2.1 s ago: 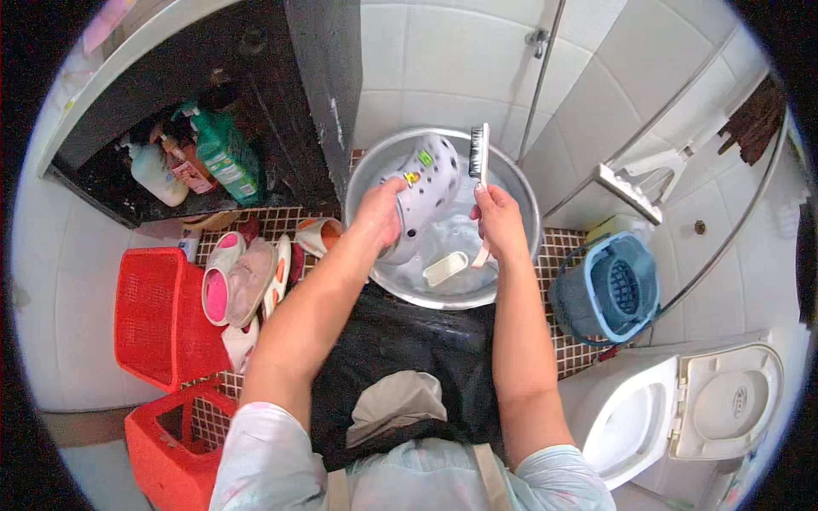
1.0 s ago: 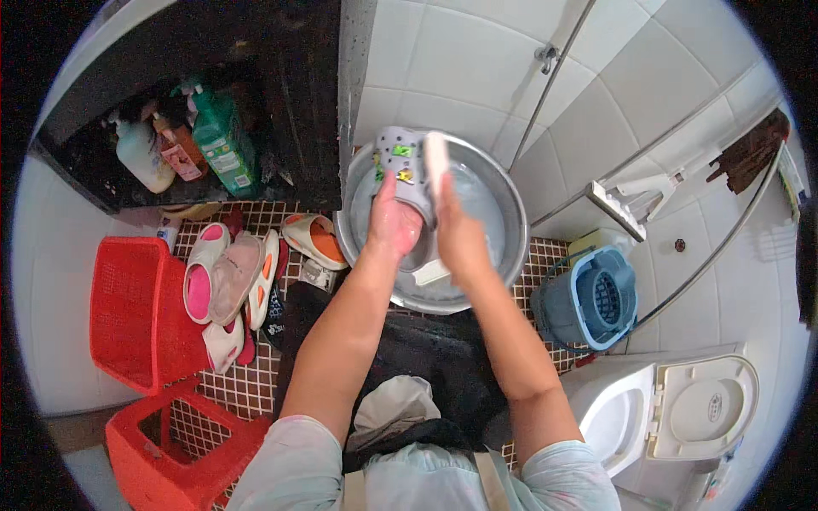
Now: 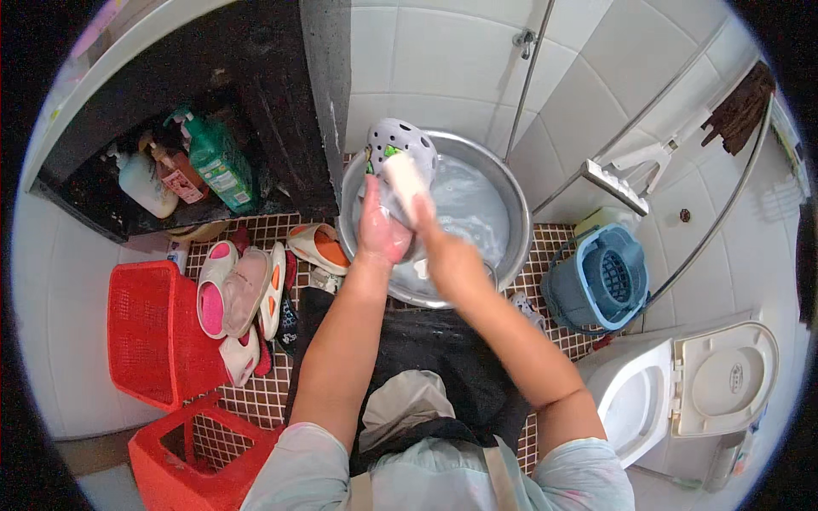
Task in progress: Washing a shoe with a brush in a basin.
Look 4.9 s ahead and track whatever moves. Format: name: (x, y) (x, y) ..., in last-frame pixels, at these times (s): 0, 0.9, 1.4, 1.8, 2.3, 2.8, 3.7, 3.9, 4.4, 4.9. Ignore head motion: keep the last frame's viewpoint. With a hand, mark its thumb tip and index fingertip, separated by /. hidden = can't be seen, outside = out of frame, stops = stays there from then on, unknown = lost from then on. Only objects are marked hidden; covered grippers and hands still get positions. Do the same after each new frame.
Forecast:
lavender clog with charms: (400, 156) (385, 159) (379, 149) (369, 151) (387, 149) (378, 163) (385, 161) (375, 158) (394, 153) (371, 145)
long-handled scrub brush: (409, 190) (390, 208) (422, 175) (421, 185) (442, 193) (443, 181) (445, 179) (414, 201) (458, 164) (425, 173)
left hand: (369, 175)/(401, 164) (362, 174)/(396, 162) (375, 168)/(407, 158) (363, 173)/(393, 162) (375, 173)/(401, 161) (352, 174)/(376, 159) (380, 169)/(398, 159) (372, 169)/(390, 162) (389, 166)/(409, 161) (367, 155)/(382, 151)
right hand: (424, 245)/(416, 204) (406, 256)/(410, 213) (425, 212)/(438, 179) (420, 217)/(430, 190) (437, 217)/(449, 192) (449, 204)/(458, 176) (440, 217)/(445, 187) (417, 247)/(421, 215) (460, 186)/(471, 159) (433, 206)/(440, 177)

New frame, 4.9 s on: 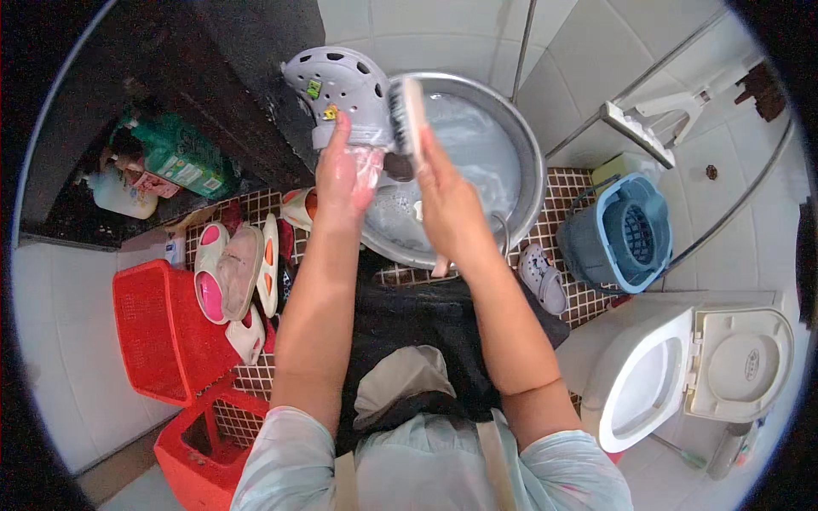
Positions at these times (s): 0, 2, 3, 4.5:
lavender clog with charms: (345, 100) (362, 108) (381, 119) (394, 127)
long-handled scrub brush: (412, 126) (411, 113) (419, 118) (442, 94)
left hand: (340, 113)/(361, 104) (356, 117)/(380, 110) (381, 125)/(396, 116) (384, 125)/(384, 112)
right hand: (424, 167)/(431, 129) (416, 156)/(421, 116) (420, 156)/(429, 121) (433, 149)/(443, 108)

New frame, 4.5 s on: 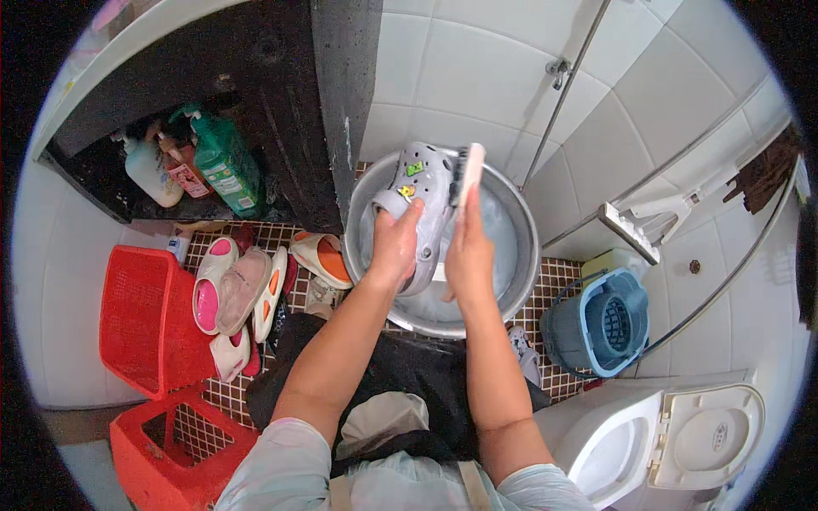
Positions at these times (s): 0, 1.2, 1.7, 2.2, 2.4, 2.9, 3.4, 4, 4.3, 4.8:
lavender clog with charms: (421, 202) (424, 199) (409, 194) (416, 197) (411, 189) (435, 184) (409, 191) (406, 193) (409, 193) (401, 195)
long-handled scrub brush: (468, 183) (474, 184) (419, 242) (444, 207) (454, 203) (467, 223) (441, 224) (440, 210) (452, 196) (427, 223)
left hand: (414, 198)/(414, 186) (417, 199)/(417, 186) (411, 200)/(411, 191) (418, 202)/(419, 192) (421, 200)/(419, 193) (442, 194)/(442, 187) (422, 192)/(422, 180) (414, 202)/(412, 193) (416, 205)/(418, 197) (425, 209)/(423, 204)
right hand: (450, 229)/(466, 195) (457, 226)/(472, 194) (419, 292)/(424, 253) (440, 249)/(458, 214) (451, 242)/(465, 215) (462, 256)/(481, 228) (436, 255)/(454, 226) (432, 248)/(454, 218) (440, 235)/(460, 207) (434, 249)/(450, 216)

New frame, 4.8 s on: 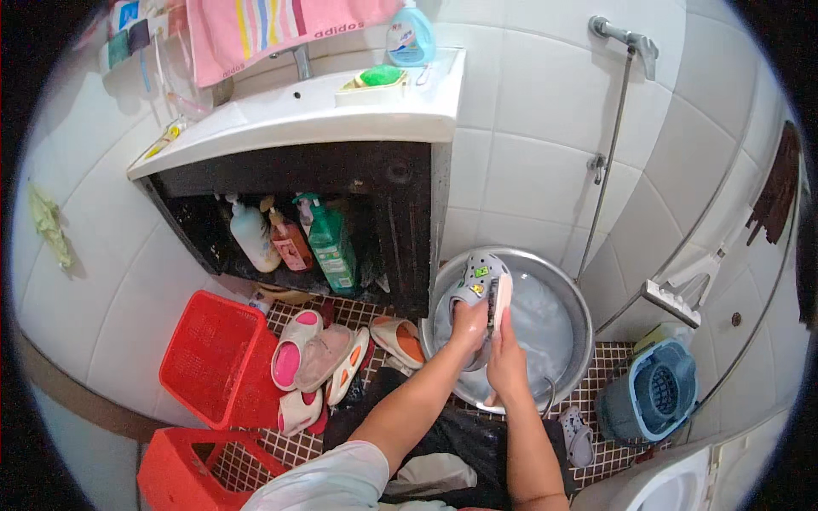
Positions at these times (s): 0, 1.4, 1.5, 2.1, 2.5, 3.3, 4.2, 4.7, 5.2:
lavender clog with charms: (478, 287) (480, 285) (486, 289) (491, 295) (484, 291) (493, 295) (507, 305) (510, 289) (495, 290)
long-handled scrub brush: (500, 309) (508, 307) (521, 298) (530, 297) (521, 303) (534, 298) (548, 296) (518, 293) (524, 301)
left hand: (498, 299)/(495, 295) (492, 300)/(488, 285) (495, 301)/(492, 287) (496, 304)/(494, 296) (490, 300)/(487, 286) (496, 297)/(499, 288) (516, 320)/(514, 303) (512, 320)/(514, 306) (504, 321)/(505, 303)
right hand: (505, 329)/(518, 303) (503, 335)/(521, 312) (514, 327)/(532, 304) (518, 325)/(528, 308) (510, 334)/(525, 311) (529, 321)/(540, 301) (532, 324)/(547, 302) (514, 330)/(529, 303) (516, 335)/(533, 309)

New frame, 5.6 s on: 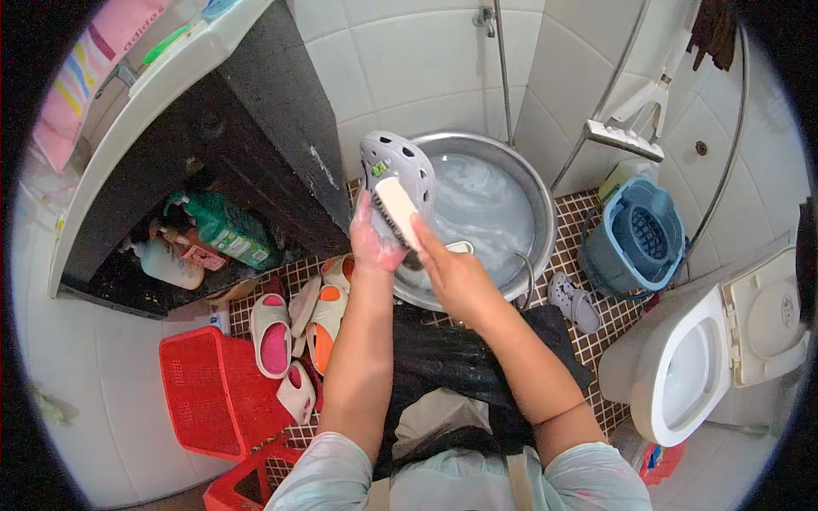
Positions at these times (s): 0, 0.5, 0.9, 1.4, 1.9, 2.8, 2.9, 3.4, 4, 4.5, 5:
lavender clog with charms: (397, 179) (426, 169) (378, 182) (374, 177) (379, 172) (388, 172) (383, 172) (381, 175) (416, 172) (459, 187) (460, 201)
long-handled scrub brush: (401, 217) (414, 195) (434, 188) (395, 232) (434, 195) (460, 212) (446, 219) (428, 215) (475, 202) (426, 193) (456, 181)
left hand: (362, 193)/(392, 179) (387, 186)/(411, 175) (342, 193)/(372, 167) (360, 196)/(393, 183) (369, 188)/(400, 166) (366, 187)/(392, 164) (361, 188)/(384, 164) (362, 192)/(392, 171) (377, 183)/(410, 164) (395, 192)/(443, 184) (464, 232)/(462, 201)
right hand: (424, 257)/(419, 219) (430, 240)/(431, 199) (456, 230)/(452, 192) (410, 282)/(412, 236) (440, 234)/(454, 198) (461, 239)/(469, 212) (450, 248)/(460, 217) (435, 261)/(444, 224) (485, 247)/(490, 210) (454, 242)/(448, 200) (489, 218)/(477, 182)

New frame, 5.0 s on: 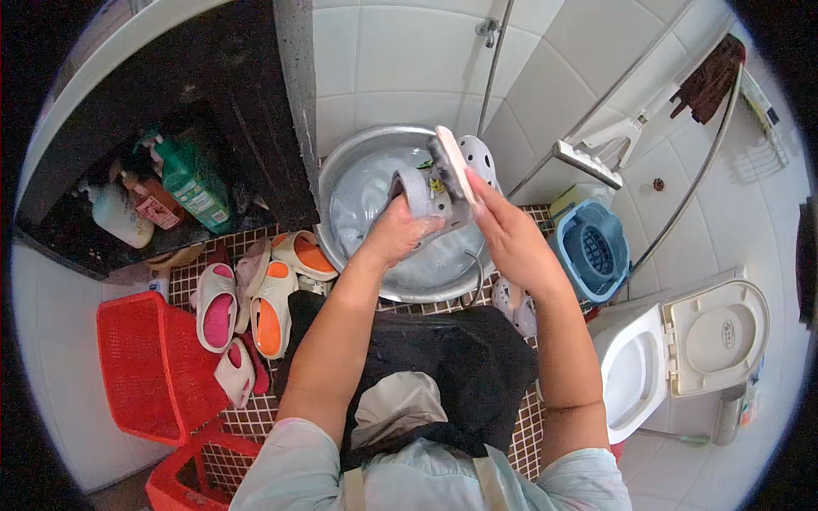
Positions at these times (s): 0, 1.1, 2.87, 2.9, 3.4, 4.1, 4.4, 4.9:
lavender clog with charms: (442, 189) (445, 198) (445, 189) (444, 188) (433, 179) (417, 184) stops
long-handled scrub brush: (454, 167) (457, 150) (497, 209) (497, 210) (449, 219) (448, 198) (451, 197) (464, 200)
left hand: (443, 219)/(443, 190) (456, 224)/(461, 203) (435, 211)/(443, 191) (429, 207)/(441, 189) (432, 207)/(443, 188) (430, 211)/(436, 197) (429, 209)/(434, 192) (415, 197)/(418, 180)
right hand: (480, 206)/(472, 172) (474, 190)/(473, 150) (512, 252)/(516, 214) (509, 253)/(514, 214) (464, 269)/(464, 227) (458, 247)/(459, 206) (469, 255)/(462, 207) (464, 249)/(475, 207)

